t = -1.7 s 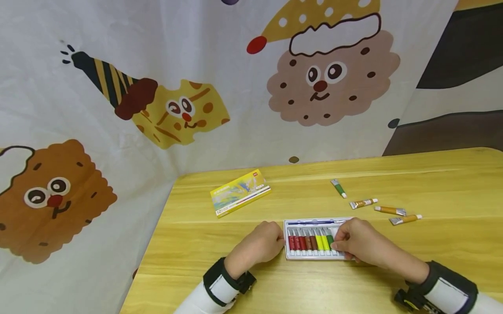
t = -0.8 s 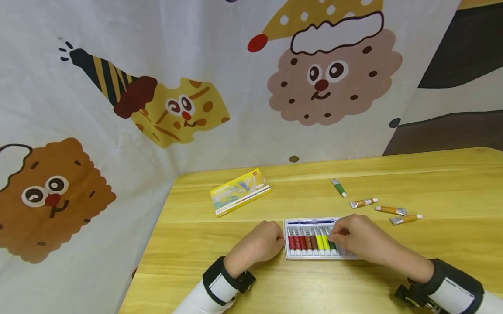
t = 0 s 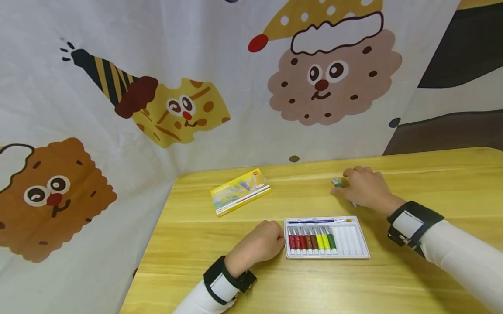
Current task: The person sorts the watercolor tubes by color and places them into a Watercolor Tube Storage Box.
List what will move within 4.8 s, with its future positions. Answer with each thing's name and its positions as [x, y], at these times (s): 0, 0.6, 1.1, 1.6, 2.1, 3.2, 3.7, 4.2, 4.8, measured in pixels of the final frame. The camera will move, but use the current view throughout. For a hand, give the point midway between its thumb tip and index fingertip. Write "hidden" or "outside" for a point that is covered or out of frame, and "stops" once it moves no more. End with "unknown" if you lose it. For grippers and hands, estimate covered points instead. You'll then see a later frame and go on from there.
green paint tube: [338, 184] [336, 184] [339, 185] [340, 200] [338, 225] [336, 240] stops
right hand: [343, 185] [343, 190] [344, 191] [343, 206] [338, 230] [342, 245] [345, 247] stops

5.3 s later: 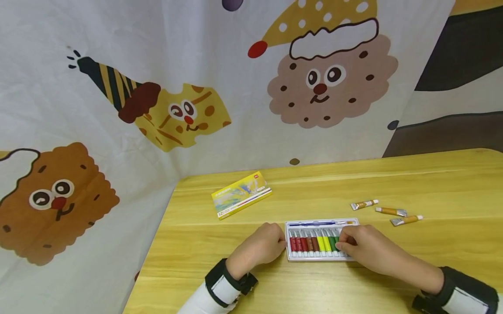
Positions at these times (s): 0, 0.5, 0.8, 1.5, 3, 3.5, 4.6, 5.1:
ochre paint tube: [406, 220] [406, 220] [406, 220] [403, 221] [353, 230] [345, 237] [344, 241] [345, 242]
right hand: [343, 249] [378, 222] [404, 219] [410, 226] [354, 233] [345, 241] [349, 250] [352, 251]

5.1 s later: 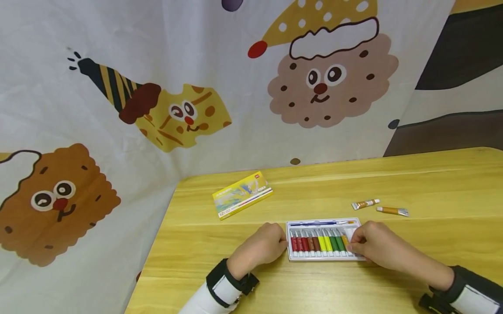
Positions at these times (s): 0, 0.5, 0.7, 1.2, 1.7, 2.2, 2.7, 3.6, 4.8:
ochre paint tube: [392, 210] [392, 210] [392, 210] [392, 210] [390, 209] [394, 213] [392, 210] [379, 208] [351, 240]
right hand: [353, 251] [353, 252] [353, 252] [359, 243] [394, 211] [398, 208] [397, 213] [379, 210] [353, 243]

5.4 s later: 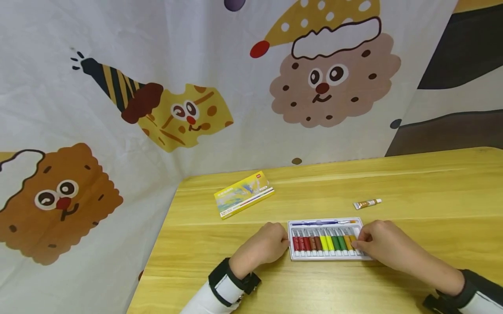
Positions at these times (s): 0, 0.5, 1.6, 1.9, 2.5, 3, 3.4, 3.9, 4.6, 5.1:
yellow-brown paint tube: [368, 203] [368, 203] [368, 203] [368, 203] [366, 203] [366, 203] [365, 201] [369, 192] [360, 226] [358, 233]
right hand: [359, 248] [361, 249] [361, 243] [365, 216] [371, 206] [371, 207] [372, 206] [371, 198] [363, 232] [362, 240]

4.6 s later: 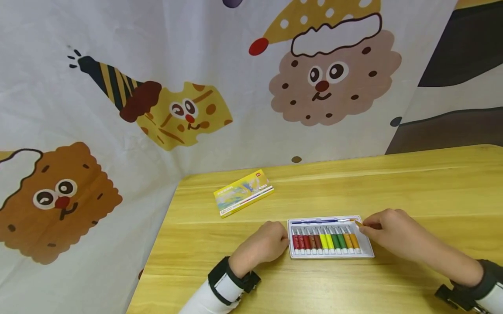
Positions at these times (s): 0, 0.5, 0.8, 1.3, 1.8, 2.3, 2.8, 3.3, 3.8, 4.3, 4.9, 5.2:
yellow-brown paint tube: [360, 225] [358, 232] stops
left hand: [288, 247] [289, 247] [289, 247] [289, 247] [289, 247] [290, 247] [289, 247] [289, 247] [290, 247] [290, 247] [288, 245] [275, 215]
right hand: [363, 231] [362, 239] [363, 240] [368, 244] [368, 246] [368, 246] [368, 246] [369, 246] [374, 230] [371, 242] stops

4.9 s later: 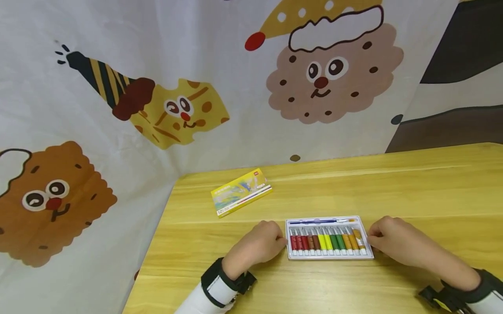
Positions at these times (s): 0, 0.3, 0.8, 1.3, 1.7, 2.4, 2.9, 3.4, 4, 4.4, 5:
white paint tube tray: [329, 238] [329, 238] [329, 238] [329, 238] [335, 237] [356, 221] [362, 213] [360, 208] [355, 208] [349, 212] [348, 213]
yellow watercolor box sleeve: [241, 192] [241, 192] [241, 192] [242, 192] [243, 195] [247, 205] [247, 206] [256, 208] [269, 209] [274, 212] [276, 213]
left hand: [286, 246] [272, 216] [240, 192] [230, 201] [230, 204] [229, 206] [220, 200] [230, 210] [242, 211] [247, 214] [248, 212]
right hand: [371, 244] [371, 245] [371, 245] [371, 245] [377, 243] [398, 226] [404, 218] [402, 212] [395, 213] [389, 216] [389, 217]

